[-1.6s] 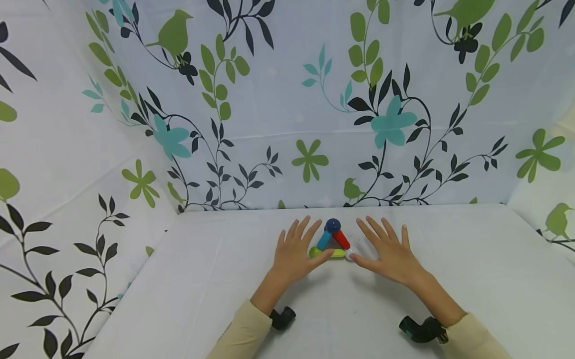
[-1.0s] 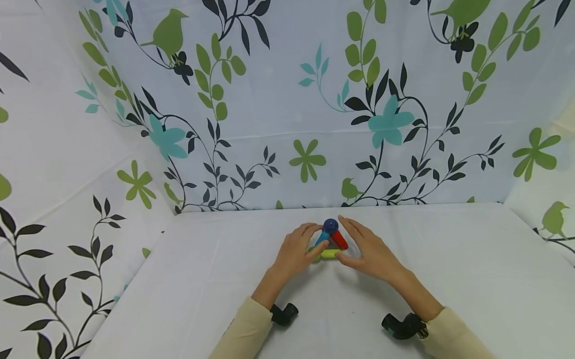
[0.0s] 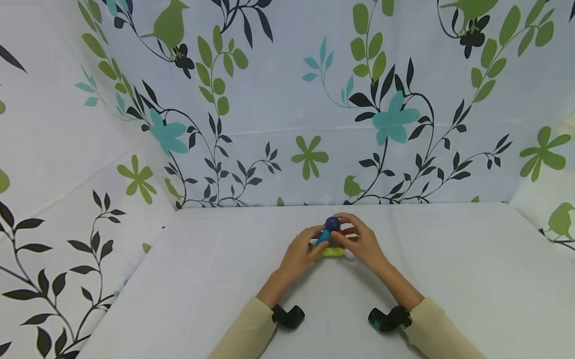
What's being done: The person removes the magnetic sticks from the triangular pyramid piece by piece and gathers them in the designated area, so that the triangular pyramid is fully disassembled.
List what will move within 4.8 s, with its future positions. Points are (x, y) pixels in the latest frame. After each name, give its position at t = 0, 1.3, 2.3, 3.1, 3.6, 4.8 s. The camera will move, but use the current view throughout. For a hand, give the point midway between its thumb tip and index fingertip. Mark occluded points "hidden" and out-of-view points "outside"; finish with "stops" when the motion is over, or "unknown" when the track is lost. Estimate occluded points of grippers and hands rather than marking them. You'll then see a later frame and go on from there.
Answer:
dark blue ball: (332, 223) (335, 222) (342, 218) (362, 216) (365, 226) (364, 226)
red magnetic stick: hidden hidden (335, 224) (347, 221) (349, 227) (349, 227)
red magnetic stick: (341, 237) (342, 238) (347, 236) (357, 234) (360, 238) (360, 239)
light blue magnetic stick: (323, 237) (323, 236) (321, 234) (320, 233) (320, 233) (309, 232)
left hand: (322, 234) (318, 231) (317, 231) (317, 231) (317, 232) (305, 229)
right hand: (329, 226) (331, 223) (338, 218) (357, 214) (362, 222) (361, 224)

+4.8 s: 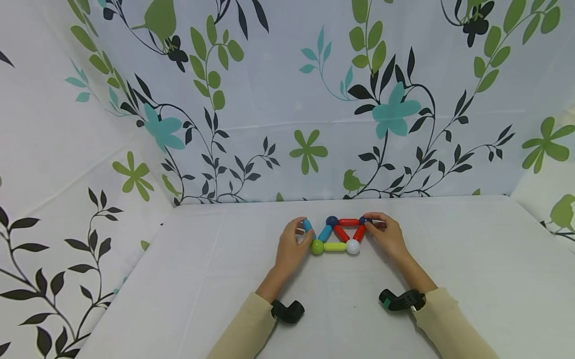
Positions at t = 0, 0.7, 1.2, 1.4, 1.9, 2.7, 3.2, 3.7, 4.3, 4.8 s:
dark blue ball: (364, 221) (365, 222) (365, 226) (362, 228) (355, 234) (350, 243) stops
dark blue ball: (332, 221) (332, 221) (330, 224) (328, 224) (323, 225) (318, 229) (319, 230) (318, 229) hidden hidden
white ball: (353, 247) (353, 247) (348, 252) (343, 252) (331, 255) (322, 257) (322, 257) (321, 258) stops
lime green ball: (317, 247) (317, 247) (313, 248) (309, 247) (301, 247) (288, 245) stops
red magnetic stick: (349, 222) (349, 222) (348, 226) (345, 227) (339, 230) (333, 236) stops
red magnetic stick: (359, 233) (359, 233) (357, 239) (353, 240) (344, 244) (336, 251) (336, 253) stops
red magnetic stick: (341, 233) (341, 233) (338, 237) (334, 237) (327, 241) hidden hidden hidden (318, 242) hidden
light blue magnetic stick: (308, 227) (307, 234) (304, 234) (303, 235) (295, 230) (290, 231) stops
left hand: (305, 224) (306, 230) (308, 230) (309, 229) (323, 236) (330, 252) (331, 253) (331, 255) (329, 240) (334, 239)
right hand: (361, 219) (362, 222) (361, 225) (358, 228) (351, 234) (344, 243) stops

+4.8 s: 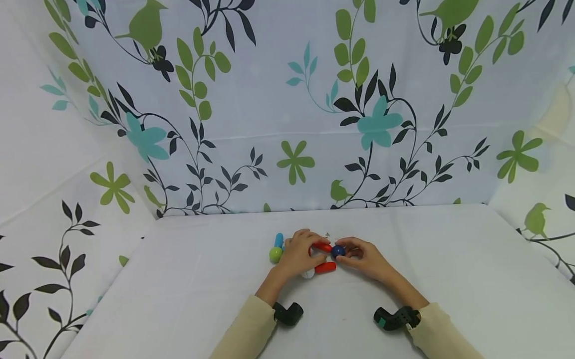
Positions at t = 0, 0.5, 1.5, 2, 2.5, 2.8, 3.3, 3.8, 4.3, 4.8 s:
dark blue ball: (338, 252) (338, 252) (340, 247) (347, 236) (343, 227) (345, 225) (345, 225) (342, 226) stops
left hand: (322, 248) (322, 246) (321, 242) (319, 242) (319, 242) (319, 242) (314, 241) (308, 241) stops
right hand: (332, 251) (332, 250) (335, 246) (340, 234) (338, 226) stops

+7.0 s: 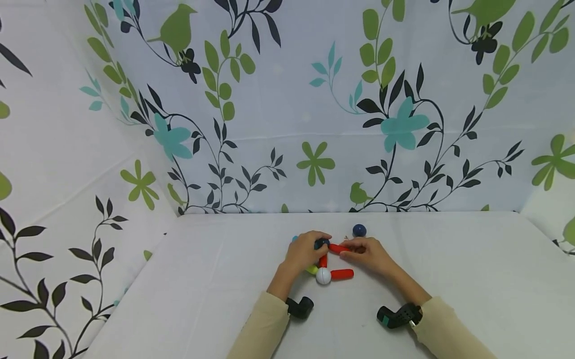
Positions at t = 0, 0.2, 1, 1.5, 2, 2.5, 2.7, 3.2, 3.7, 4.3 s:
red magnetic stick: (339, 248) (339, 249) (342, 253) (347, 247) (357, 237) (369, 228) (372, 226) (384, 227) stops
right hand: (337, 250) (337, 251) (338, 255) (343, 250) (354, 238) (365, 230) (369, 228) (381, 229) (380, 233) (384, 230)

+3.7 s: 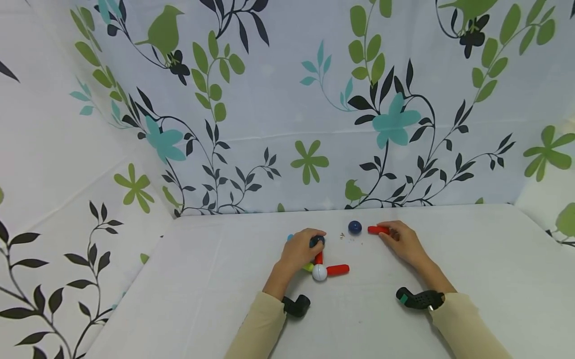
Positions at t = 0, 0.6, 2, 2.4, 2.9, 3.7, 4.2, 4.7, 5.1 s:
right hand: (375, 230) (379, 226) (374, 237) (364, 244) (347, 254) (334, 268) (333, 269) (334, 270) (337, 267)

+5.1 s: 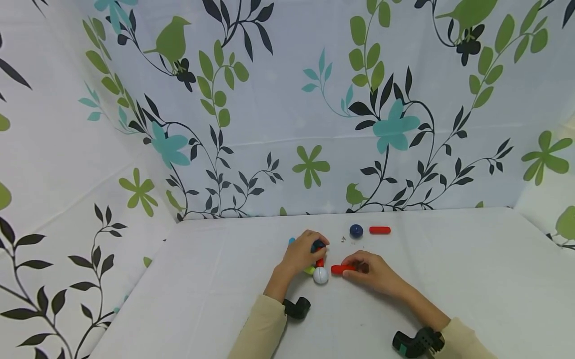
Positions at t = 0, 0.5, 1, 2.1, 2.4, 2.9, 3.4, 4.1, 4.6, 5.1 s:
dark blue ball: (318, 245) (318, 245) (318, 246) (318, 246) (319, 246) (319, 244) (319, 244) (319, 244) (334, 252) (345, 260)
white ball: (321, 276) (321, 276) (321, 276) (321, 276) (321, 276) (321, 276) (321, 276) (321, 276) (326, 285) (329, 291)
red magnetic stick: (342, 269) (353, 262) (366, 249) (384, 242) stops
red magnetic stick: (321, 261) (321, 261) (321, 261) (321, 261) (321, 261) (321, 261) (321, 261) (321, 261) (331, 267) (338, 273)
light blue magnetic stick: hidden hidden hidden hidden hidden (309, 249) (309, 249) (307, 250) (319, 254) (328, 260)
lime green magnetic stick: (310, 270) (310, 270) (310, 270) (310, 270) (310, 270) (310, 270) (310, 270) (310, 270) (316, 275) (322, 281)
right hand: (338, 269) (349, 262) (363, 251) (381, 241) (381, 240) (382, 240) (383, 240) (384, 237) (375, 241) (357, 252)

